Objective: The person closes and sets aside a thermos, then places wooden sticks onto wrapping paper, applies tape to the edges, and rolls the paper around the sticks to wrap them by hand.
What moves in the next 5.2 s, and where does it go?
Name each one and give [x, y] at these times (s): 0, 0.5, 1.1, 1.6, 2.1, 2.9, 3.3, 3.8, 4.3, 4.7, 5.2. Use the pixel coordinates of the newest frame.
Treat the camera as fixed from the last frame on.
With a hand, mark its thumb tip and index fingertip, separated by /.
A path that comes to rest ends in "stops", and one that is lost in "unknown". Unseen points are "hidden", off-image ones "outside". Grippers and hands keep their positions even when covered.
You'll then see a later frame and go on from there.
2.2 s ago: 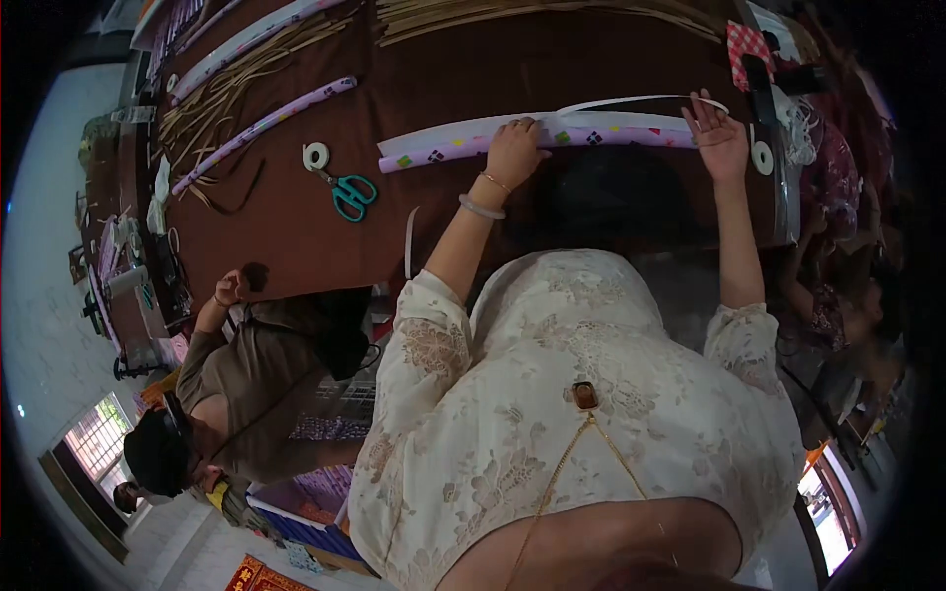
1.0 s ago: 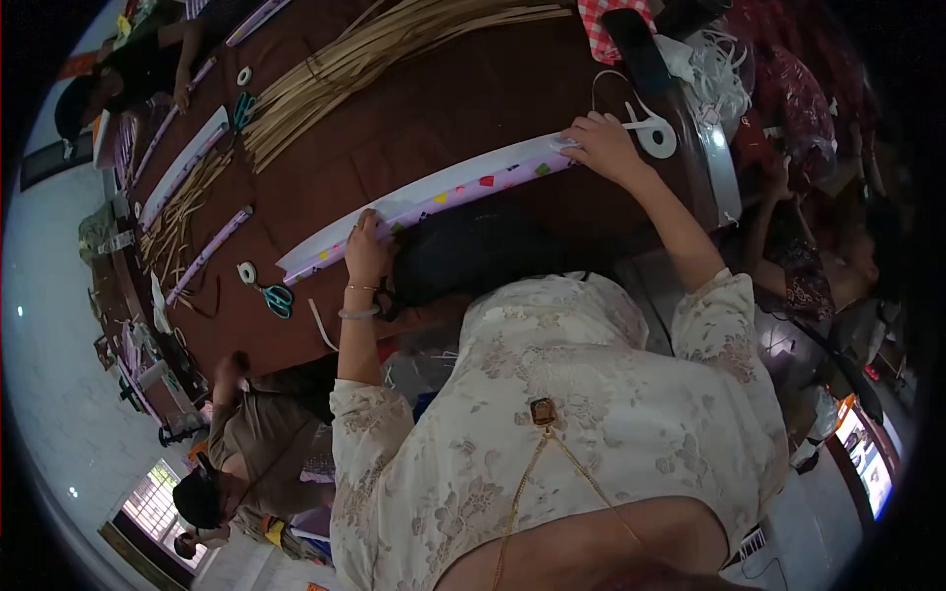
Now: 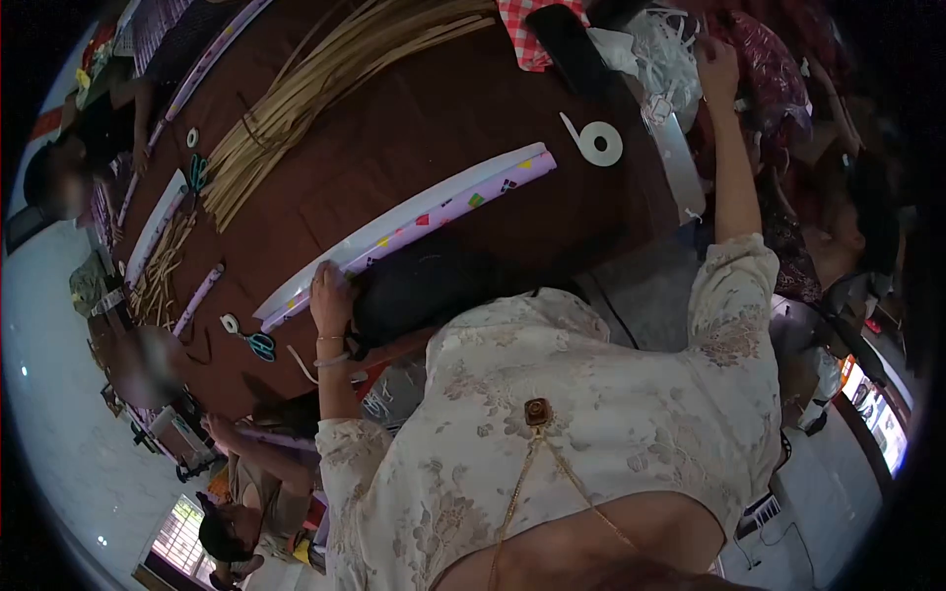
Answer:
white tape roll: [600, 143] [597, 140] [361, 330] [300, 367] [322, 328] hidden hidden hidden hidden hidden hidden
purple patterned wrapping paper roll: [405, 226] [393, 230] [322, 299] [322, 299] [322, 299] [356, 268] stops
left hand: [348, 287]/[332, 263] [348, 281]/[331, 262] [330, 323]/[336, 306] [293, 385]/[293, 380] [292, 333]/[287, 335] [288, 290]/[286, 290] [288, 286]/[286, 287] stops
right hand: [700, 42]/[702, 29] [594, 158]/[604, 143] [389, 327]/[396, 304] [322, 361]/[330, 346] [330, 314]/[335, 310] [319, 277]/[335, 266] [322, 270]/[341, 257] [315, 269]/[345, 259] stops

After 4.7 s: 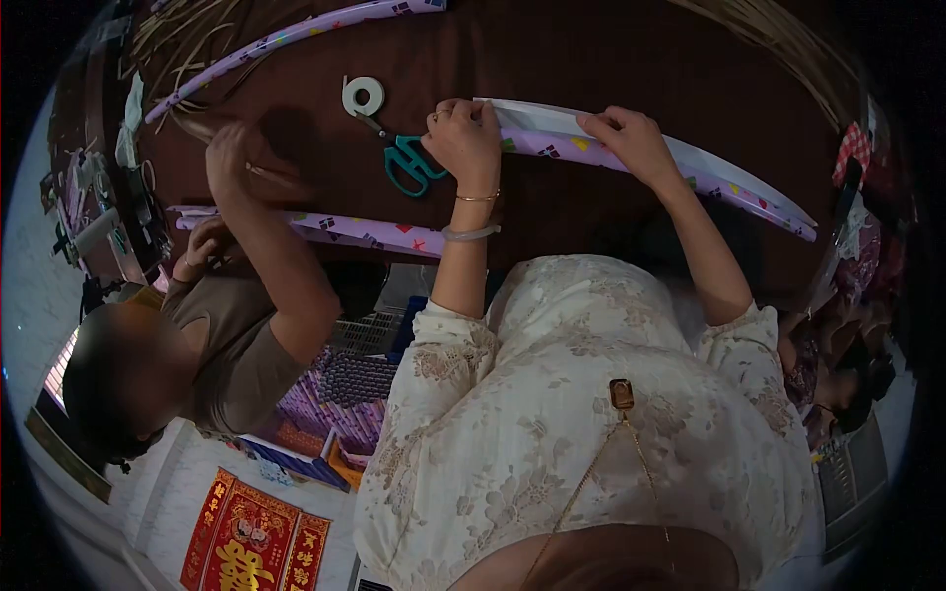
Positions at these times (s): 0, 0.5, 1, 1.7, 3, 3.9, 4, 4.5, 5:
left hand: [486, 108]/[476, 110] [488, 109]/[478, 110] [489, 109]/[481, 110] [491, 110]/[484, 111] [490, 111]/[486, 111] [490, 109]/[484, 110] [490, 109]/[483, 110] [498, 109]/[485, 107] [498, 107]/[491, 94]
right hand: [582, 121]/[596, 134] [584, 121]/[601, 137] [583, 127]/[622, 152] [631, 132]/[660, 148] [621, 126]/[644, 138] [630, 123]/[638, 132] [636, 125]/[634, 132] stops

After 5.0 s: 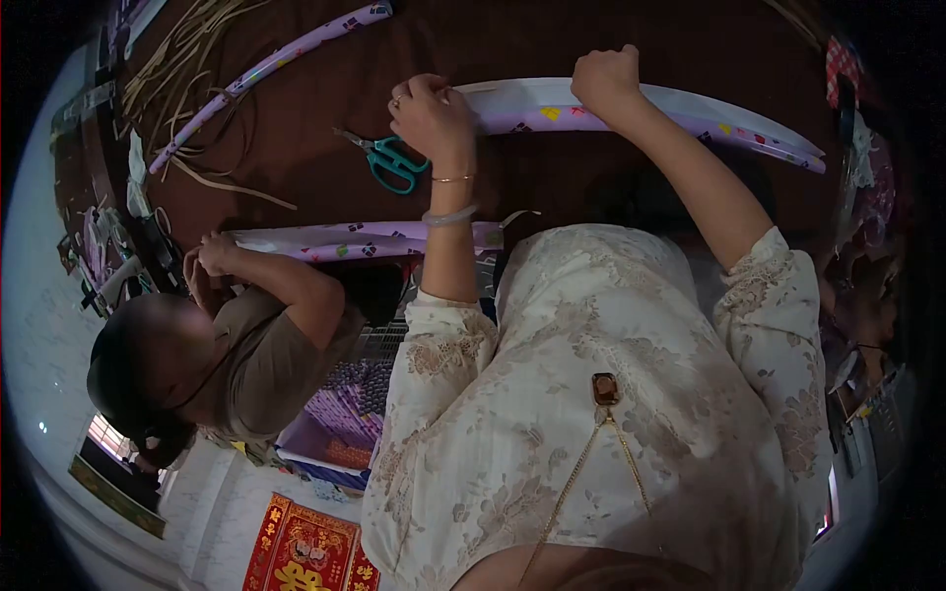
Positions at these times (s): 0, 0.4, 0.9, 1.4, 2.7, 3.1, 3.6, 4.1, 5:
purple patterned wrapping paper roll: [628, 114] [631, 111] [633, 109] [634, 109] [634, 103] [635, 109] [653, 109] [651, 105] [634, 98]
left hand: [447, 93]/[434, 83] [483, 86]/[477, 88] [495, 74]/[491, 69] [555, 69]/[555, 69] [559, 74]/[560, 74] [564, 72]/[560, 67] [561, 71]/[555, 66] [545, 62]/[544, 63] [546, 60]/[524, 54]
right hand: [596, 83]/[593, 88] [588, 78]/[592, 84] [594, 81]/[591, 85] [584, 76]/[602, 82] [588, 79]/[596, 70] [583, 78]/[595, 72] [583, 76]/[582, 76] [570, 82]/[568, 79] [568, 84]/[564, 73]

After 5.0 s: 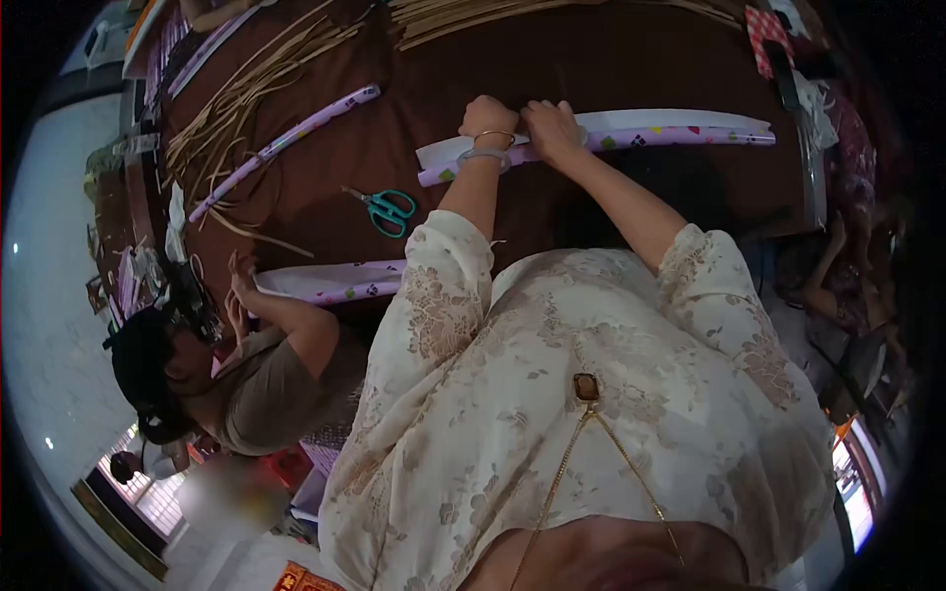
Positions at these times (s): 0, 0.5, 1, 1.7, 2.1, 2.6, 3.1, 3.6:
white tape roll: [579, 137] [567, 128] [554, 118] [561, 116] [553, 104] [549, 101] [543, 109] [552, 101]
purple patterned wrapping paper roll: [594, 133] [592, 135] [590, 130] [587, 129] [586, 128] [571, 130] [582, 135] [582, 135]
teal-handled scissors: [384, 208] [384, 208] [384, 208] [384, 208] [384, 208] [384, 208] [387, 199] [486, 178]
left hand: [508, 115]/[492, 112] [514, 126]/[505, 117] [509, 128]/[502, 120] [507, 129]/[506, 127] [505, 132]/[507, 131] [487, 129]/[477, 123] [414, 196]/[367, 209] [498, 175]/[491, 181]
right hand: [529, 132]/[524, 123] [543, 133]/[535, 115] [561, 125]/[550, 108] [574, 121]/[561, 110] [566, 100]/[550, 98] [566, 96]/[540, 84] [564, 101]/[525, 71] [531, 207]/[523, 184]

